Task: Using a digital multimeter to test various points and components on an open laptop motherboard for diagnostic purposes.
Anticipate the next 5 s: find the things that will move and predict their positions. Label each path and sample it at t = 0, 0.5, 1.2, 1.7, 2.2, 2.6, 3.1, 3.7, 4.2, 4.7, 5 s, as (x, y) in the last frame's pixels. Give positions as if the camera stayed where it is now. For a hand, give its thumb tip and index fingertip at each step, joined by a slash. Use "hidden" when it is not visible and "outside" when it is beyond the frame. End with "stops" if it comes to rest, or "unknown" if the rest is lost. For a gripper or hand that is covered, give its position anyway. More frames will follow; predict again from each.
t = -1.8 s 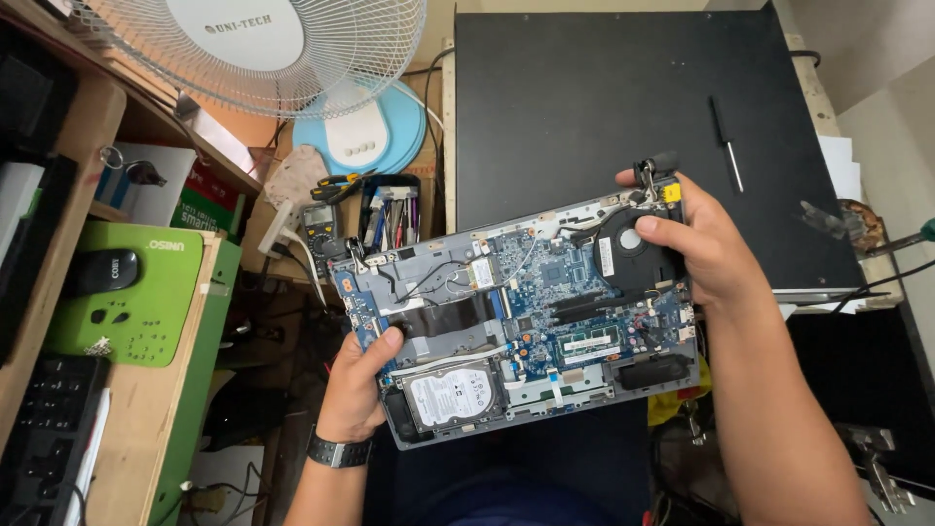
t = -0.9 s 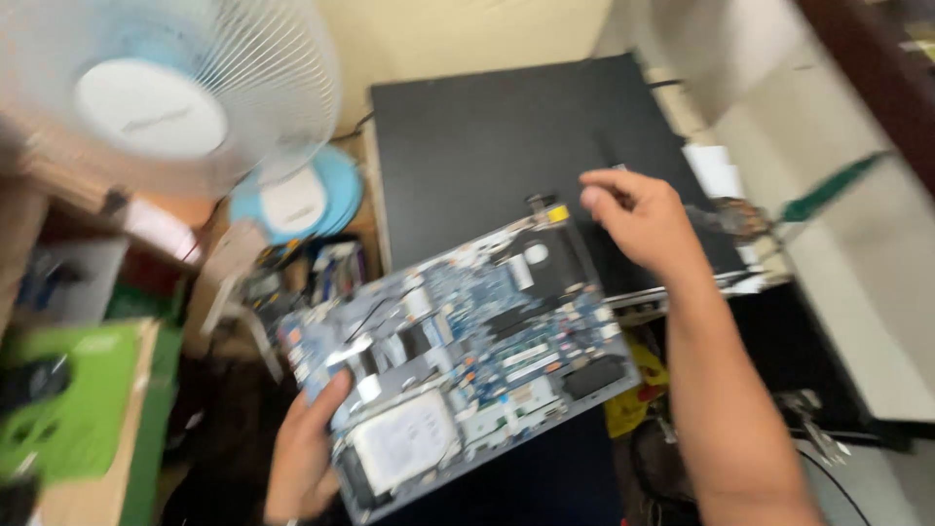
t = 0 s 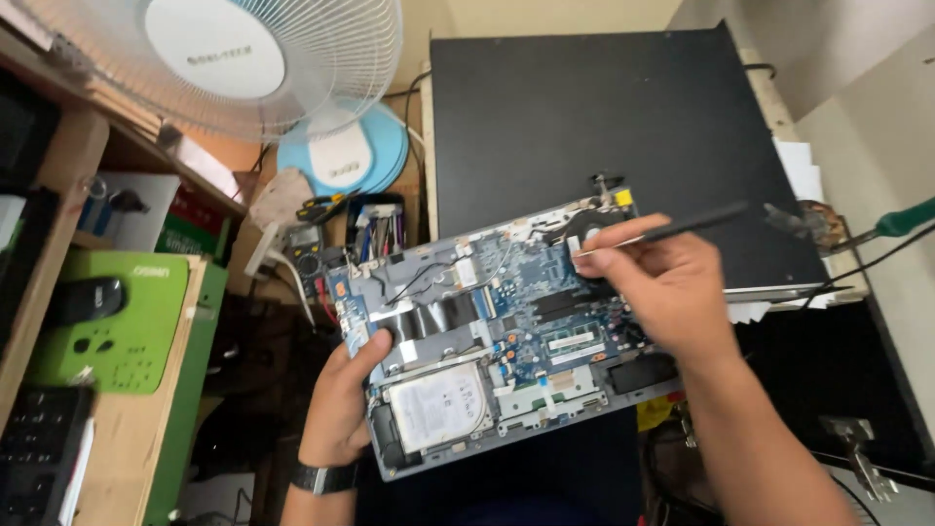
black-handled screwdriver: (669, 229) (605, 255) (606, 257) (607, 255) (607, 255) (615, 249) (614, 264) (616, 273) stops
right hand: (597, 248)/(600, 243) (553, 256)/(556, 255) (552, 257)/(555, 259) (552, 255)/(556, 257) (551, 256)/(556, 256) (555, 255)/(562, 255) (557, 259)/(559, 263) stops

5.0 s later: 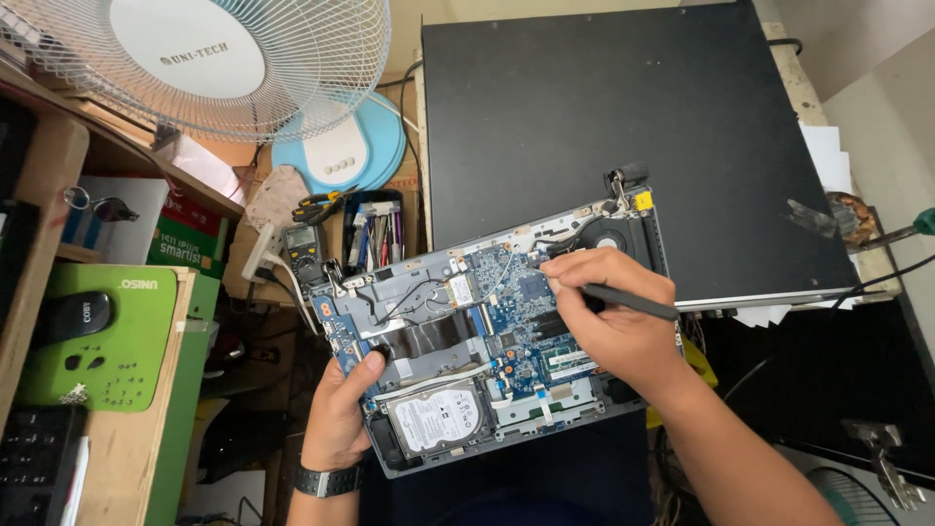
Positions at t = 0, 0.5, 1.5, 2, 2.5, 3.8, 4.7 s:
open laptop with exposed motherboard: (494, 326) (486, 323) (491, 327) (493, 330) (496, 331) (497, 350) (509, 333)
black-handled screwdriver: (617, 297) (618, 294) (613, 300) (611, 300) (608, 273) (554, 322) (676, 254)
left hand: (378, 356)/(391, 327) (374, 352)/(385, 318) (377, 354)/(391, 324) (377, 353)/(392, 325) (377, 354)/(394, 336) (382, 340)/(386, 358) (380, 292)/(402, 305)
right hand: (555, 278)/(555, 286) (553, 279)/(552, 281) (550, 279)/(549, 285) (550, 279)/(547, 285) (548, 269)/(558, 266) (601, 293)/(547, 275) (668, 252)/(657, 232)

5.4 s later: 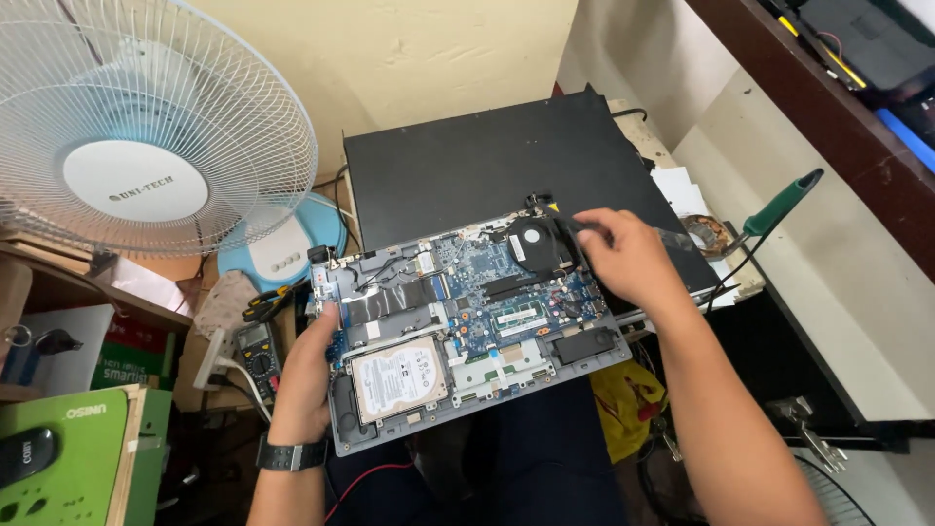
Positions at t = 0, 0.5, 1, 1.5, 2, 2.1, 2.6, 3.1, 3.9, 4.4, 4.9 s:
open laptop with exposed motherboard: (467, 319) (451, 304) (451, 304) (451, 304) (451, 304) (451, 304) (451, 304) (459, 316) (446, 303) (455, 308) (443, 307)
black-handled screwdriver: (570, 241) hidden hidden hidden hidden hidden hidden (593, 235) stops
left hand: (332, 302)/(350, 307) (289, 378)/(296, 397) (289, 387)/(288, 383) (324, 375)/(323, 364) (330, 376)/(327, 367) (332, 375)/(329, 368) (329, 391)/(327, 379) (341, 384)/(345, 417) (193, 363)/(344, 349) (326, 364)/(337, 348) (340, 357)/(305, 333)
right hand: (583, 238)/(578, 221) (597, 237)/(605, 224) (477, 344)/(473, 318) (430, 377)/(419, 342) (414, 379)/(403, 349) (407, 381)/(400, 354) (438, 389)/(428, 367) (461, 415)/(438, 374) (479, 361)/(444, 339) (464, 379)/(430, 360) (653, 324)/(650, 306)

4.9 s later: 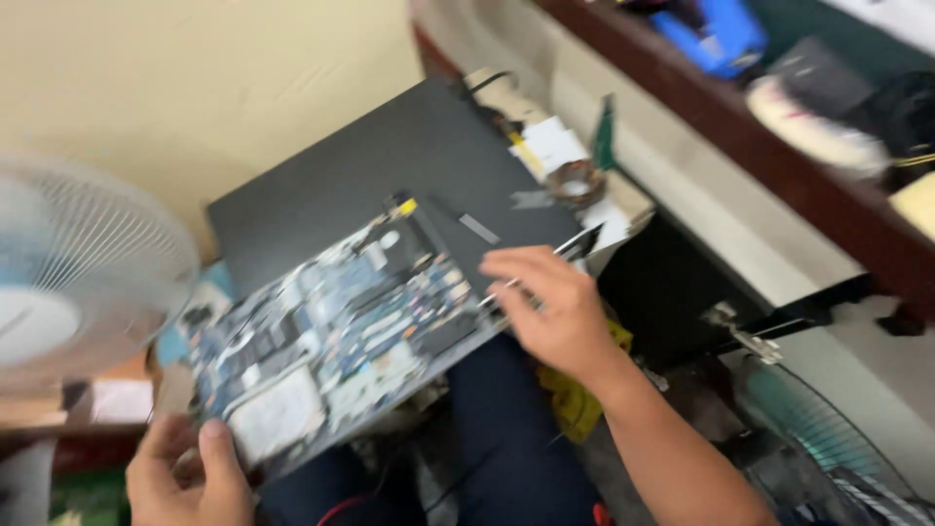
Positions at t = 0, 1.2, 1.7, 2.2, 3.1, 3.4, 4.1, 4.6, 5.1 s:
yellow toothbrush: (523, 149) hidden hidden hidden (331, 235) (368, 210) (376, 248) (335, 268) (334, 268)
right hand: (486, 293)/(477, 277) (509, 122)/(510, 128) (505, 123)/(507, 125) (503, 112)/(505, 99) (365, 235)/(345, 213) (401, 221)/(378, 195) (398, 247)/(386, 241) (372, 256)/(365, 255) (371, 255)/(363, 255)

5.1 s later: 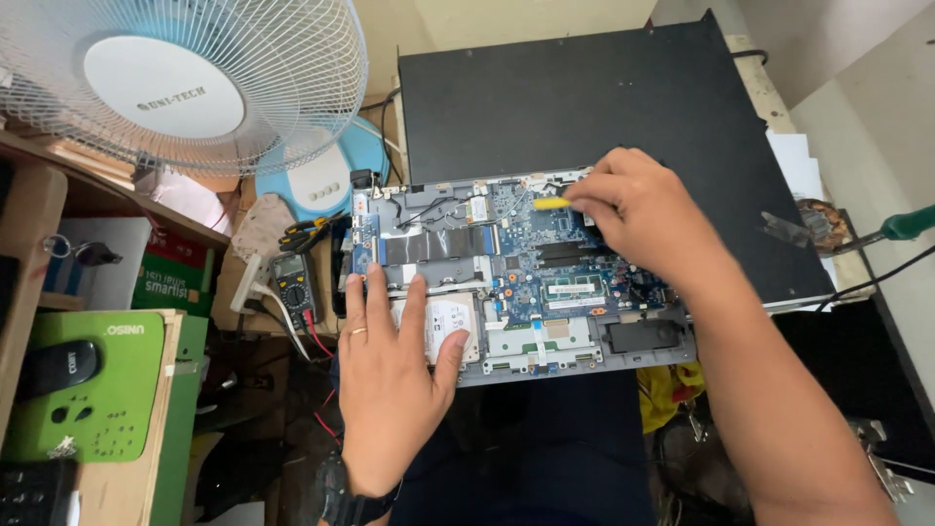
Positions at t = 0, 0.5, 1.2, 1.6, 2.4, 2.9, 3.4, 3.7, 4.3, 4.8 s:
yellow toothbrush: (562, 203) (565, 208) (611, 146) (700, 118) (708, 178) stops
grey digital multimeter: (292, 286) (292, 286) (292, 286) (292, 286) (292, 286) (292, 286) (282, 272) (293, 259) (292, 266) (249, 262)
red multimeter test lead: (321, 409) (321, 409) (321, 409) (321, 409) (321, 409) (344, 466) (353, 452) (357, 444) (352, 448) (340, 456)
left hand: (461, 333)/(419, 278) (461, 333)/(419, 278) (460, 335)/(419, 279) (431, 344)/(389, 285) (275, 450)/(303, 454) (288, 480)/(280, 493) (306, 285)/(287, 276) (320, 267)/(286, 260) (303, 274)/(284, 275) (257, 264)/(234, 252)
right hand: (584, 202)/(571, 197) (585, 201)/(569, 199) (636, 159)/(614, 146) (716, 139)/(713, 123) (465, 424)/(458, 416) (362, 477)/(356, 466) (372, 439)/(367, 426) (387, 435)/(381, 425) (386, 432)/(380, 422) (377, 436)/(370, 425)

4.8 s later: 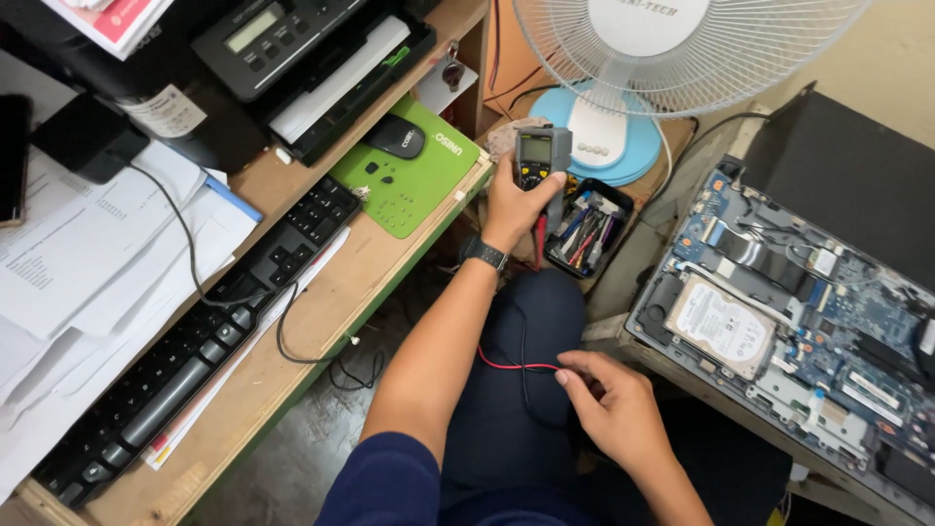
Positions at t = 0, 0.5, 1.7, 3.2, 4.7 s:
grey digital multimeter: (541, 168) (615, 235) outside outside outside
red multimeter test lead: (520, 365) (572, 375) (927, 524) stops
left hand: (558, 175)/(533, 152) (652, 262)/(627, 203) outside outside outside
right hand: (562, 375)/(558, 362) (598, 379)/(658, 332) outside outside outside

